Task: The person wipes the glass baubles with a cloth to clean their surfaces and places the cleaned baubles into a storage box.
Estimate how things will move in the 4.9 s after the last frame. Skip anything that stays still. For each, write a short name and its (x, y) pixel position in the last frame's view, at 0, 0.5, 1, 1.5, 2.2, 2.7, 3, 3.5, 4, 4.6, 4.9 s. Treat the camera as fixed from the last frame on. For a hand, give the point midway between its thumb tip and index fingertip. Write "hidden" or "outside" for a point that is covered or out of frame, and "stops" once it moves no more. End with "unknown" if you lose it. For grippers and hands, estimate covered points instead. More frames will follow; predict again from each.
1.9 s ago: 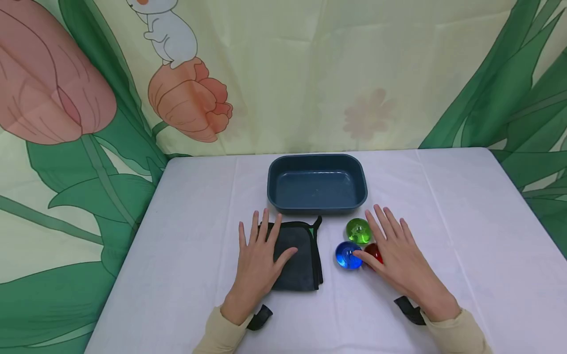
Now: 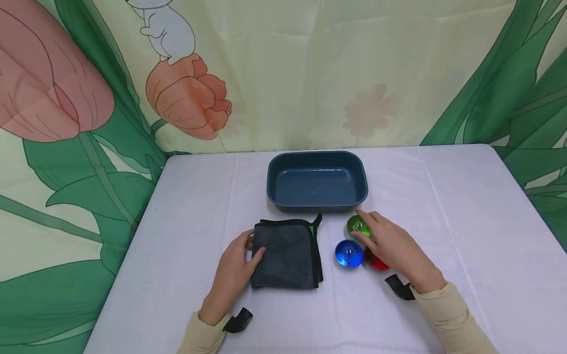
green glass ball: (359, 228) (358, 227) (358, 227) (363, 224) (371, 221) (370, 221) (365, 220) (355, 222) (341, 225) (321, 231) (317, 233)
dark gray cloth: (287, 254) (287, 254) (287, 254) (287, 254) (287, 254) (283, 253) (282, 250) (286, 249) (289, 249) (294, 249) (298, 250)
left hand: (262, 240) (263, 241) (263, 241) (263, 240) (261, 237) (260, 231) (262, 226) (269, 223) (275, 222) (285, 221) (292, 223)
right hand: (358, 225) (357, 225) (357, 224) (362, 223) (370, 222) (370, 222) (366, 222) (354, 224) (340, 227) (320, 233) (316, 235)

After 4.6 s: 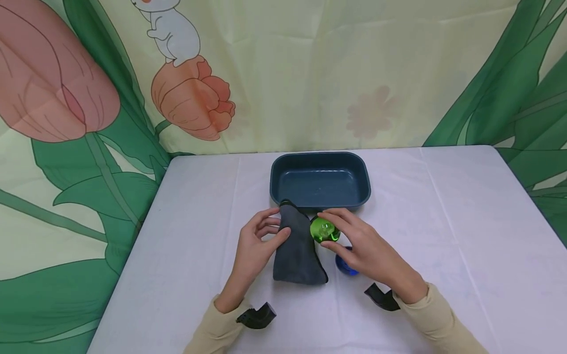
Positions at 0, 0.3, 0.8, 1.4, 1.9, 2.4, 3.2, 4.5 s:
green glass ball: (324, 230) (320, 232) (322, 230) (323, 229) (322, 228) (321, 229) (314, 229) (313, 227)
dark gray cloth: (298, 248) (302, 249) (304, 248) (309, 244) (308, 244) (308, 244) (306, 244) (303, 242)
left hand: (288, 221) (296, 223) (298, 230) (311, 237) (316, 234) (318, 234) (314, 231) (312, 228)

